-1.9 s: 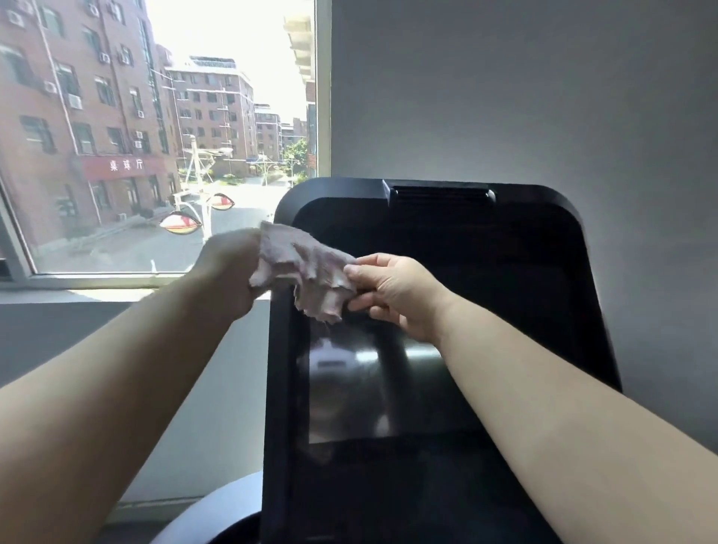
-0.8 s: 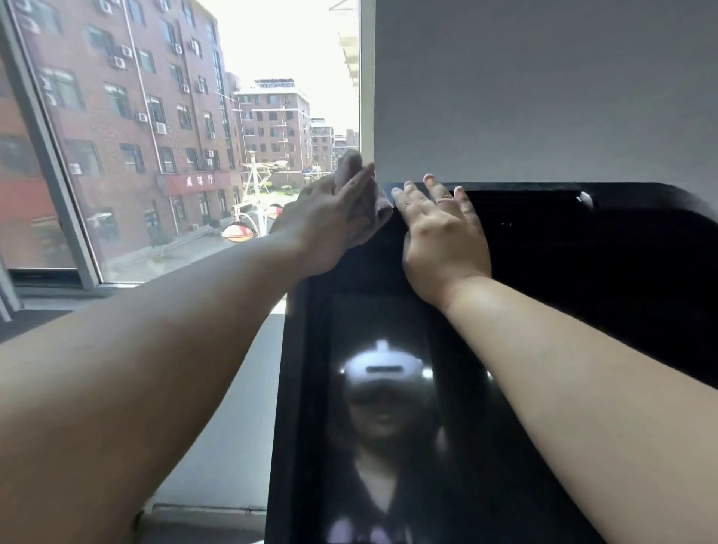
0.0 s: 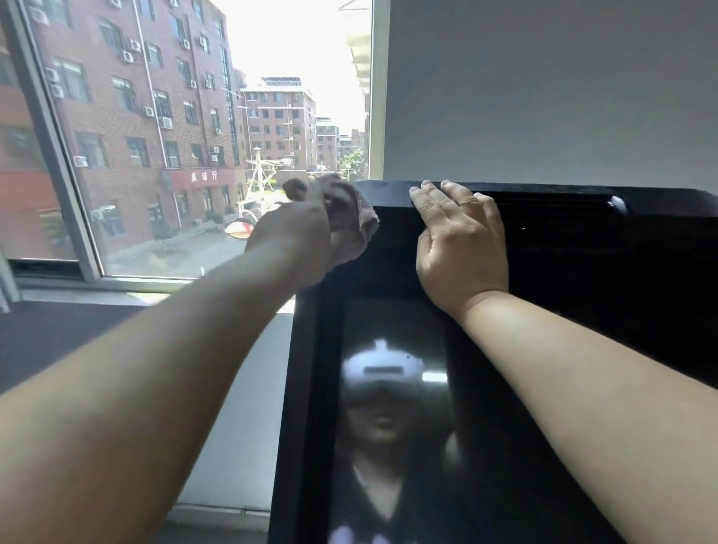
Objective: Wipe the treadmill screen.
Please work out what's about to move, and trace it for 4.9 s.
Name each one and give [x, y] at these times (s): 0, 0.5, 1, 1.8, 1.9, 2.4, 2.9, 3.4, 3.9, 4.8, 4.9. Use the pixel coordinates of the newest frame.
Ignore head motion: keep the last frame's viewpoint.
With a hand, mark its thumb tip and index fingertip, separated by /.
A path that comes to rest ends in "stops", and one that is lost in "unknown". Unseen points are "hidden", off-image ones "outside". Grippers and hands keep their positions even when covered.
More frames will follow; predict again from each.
small pink cleaning cloth: [342, 219] [363, 202] [325, 234] [301, 365] [295, 398] outside outside outside outside outside outside
left hand: [342, 232]/[312, 180] [378, 211]/[360, 164] [368, 245]/[346, 248] [314, 390]/[280, 344] [314, 423]/[274, 375] outside/[265, 541] outside outside outside outside outside
right hand: [430, 222]/[416, 190] [429, 225]/[416, 190] [429, 226]/[414, 198] [436, 385]/[418, 320] [431, 417]/[412, 350] outside/[414, 498] outside outside outside outside outside

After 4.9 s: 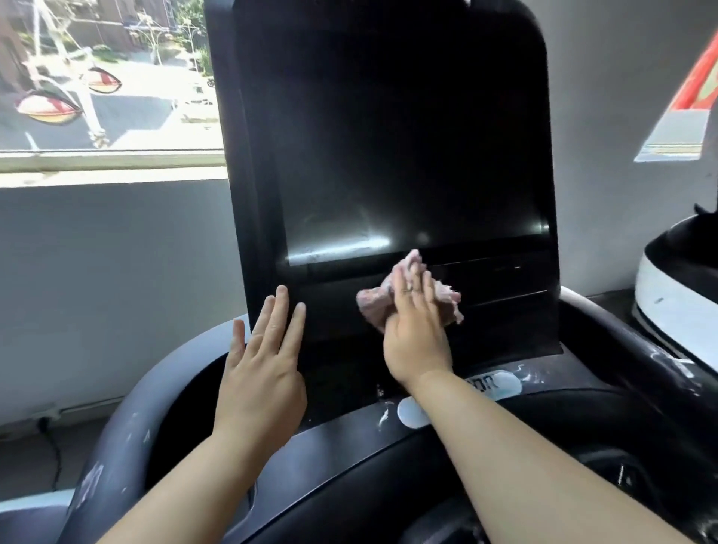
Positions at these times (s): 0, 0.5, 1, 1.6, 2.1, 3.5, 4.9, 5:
small pink cleaning cloth: [408, 296] [500, 268] [523, 283] [553, 273] [553, 271] [515, 327] [538, 143] [533, 101]
left hand: [277, 384]/[292, 308] [366, 335]/[387, 292] [427, 323]/[431, 279] [480, 308]/[487, 277] [494, 315]/[497, 293] [417, 348]/[428, 353] [457, 144]/[452, 97] [462, 130]/[456, 84]
right hand: [399, 309]/[399, 259] [493, 279]/[488, 238] [528, 306]/[500, 277] [565, 284]/[540, 248] [545, 279]/[562, 241] [530, 332]/[526, 327] [552, 136]/[557, 126] [549, 87]/[546, 90]

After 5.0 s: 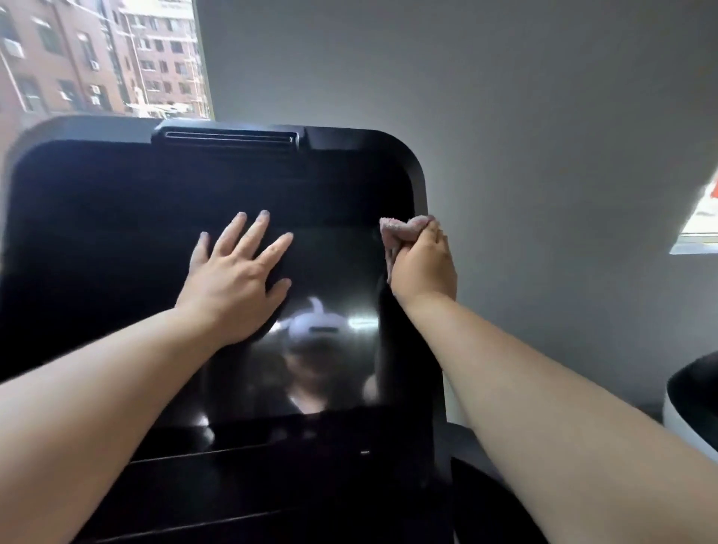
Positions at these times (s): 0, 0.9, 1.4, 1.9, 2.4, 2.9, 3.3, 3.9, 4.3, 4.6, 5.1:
small pink cleaning cloth: [401, 237] [350, 164] [323, 165] [317, 174] [314, 177] [280, 184] [281, 112] [240, 127] [289, 146] [212, 142] [183, 130]
left hand: [289, 276]/[286, 225] [236, 223]/[242, 203] [238, 227]/[245, 204] [238, 228]/[249, 193] [232, 238]/[249, 184] [265, 229]/[258, 153] [256, 122]/[289, 99] [233, 116]/[245, 122] [284, 133]/[298, 115] [209, 129]/[222, 107] [170, 112]/[179, 105]
right hand: [400, 227]/[427, 221] [343, 168]/[330, 125] [322, 156]/[301, 119] [321, 153]/[302, 124] [319, 159]/[301, 116] [282, 159]/[279, 163] [387, 151]/[389, 139] [339, 137]/[337, 121] stops

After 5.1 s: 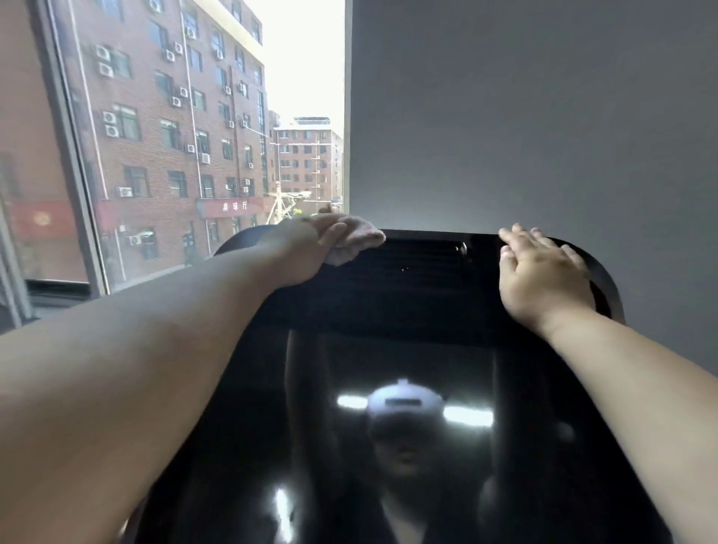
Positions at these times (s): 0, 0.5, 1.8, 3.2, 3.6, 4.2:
small pink cleaning cloth: [351, 238] [316, 248] [315, 253] [191, 379] [205, 336] outside
left hand: [346, 225]/[350, 216] [304, 241]/[318, 221] [320, 245]/[331, 259] [196, 397]/[181, 342] [206, 344]/[217, 318] outside
right hand: [508, 248]/[502, 227] [359, 237]/[357, 215] [347, 285]/[355, 221] [264, 340]/[260, 283] [266, 404]/[257, 341] outside

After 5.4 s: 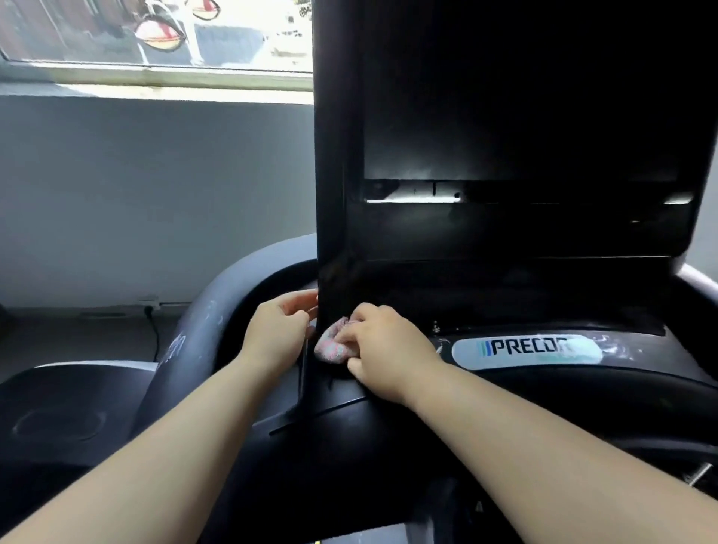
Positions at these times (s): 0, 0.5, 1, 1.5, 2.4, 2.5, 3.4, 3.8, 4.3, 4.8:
small pink cleaning cloth: [334, 342] [366, 306] [437, 286] [457, 293] [515, 286] [497, 311] [545, 298] [540, 309] [577, 312] [609, 290]
left hand: [301, 326]/[330, 297] [319, 318]/[337, 286] [361, 330]/[375, 311] [383, 332]/[390, 307] [411, 328]/[411, 310] [410, 328]/[409, 310] [406, 331]/[410, 315] [482, 311]/[507, 283] [544, 313]/[563, 309] [559, 310]/[546, 307]
right hand: [349, 348]/[336, 333] [387, 306]/[373, 299] [456, 293]/[439, 285] [482, 298]/[465, 286] [541, 293]/[524, 280] [520, 314]/[505, 305] [556, 299]/[559, 299] [553, 310]/[543, 300] [591, 307]/[576, 303] [621, 296]/[611, 287]

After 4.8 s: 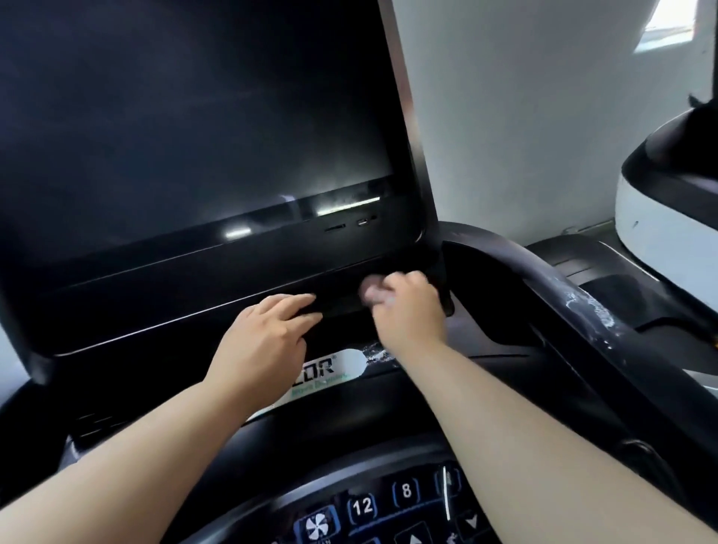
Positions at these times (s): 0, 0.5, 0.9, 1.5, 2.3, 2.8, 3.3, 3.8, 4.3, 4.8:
small pink cleaning cloth: [376, 292] [427, 303] [457, 273] [445, 242] [428, 222] [458, 280] [451, 264] [432, 233] [427, 217] [422, 202]
left hand: [297, 339]/[312, 330] [378, 313]/[391, 305] [379, 308]/[394, 282] [387, 305]/[389, 296] [407, 287]/[401, 300] [395, 296]/[401, 305] [404, 302]/[409, 308] [404, 259]/[405, 259] [358, 197]/[369, 165] [364, 122]/[355, 67]
right hand: [385, 295]/[380, 287] [443, 308]/[430, 307] [461, 288]/[450, 293] [443, 239]/[431, 245] [435, 221]/[422, 228] [469, 286]/[449, 289] [457, 256]/[438, 258] [433, 226]/[420, 240] [422, 218]/[408, 229] [426, 202]/[404, 201]

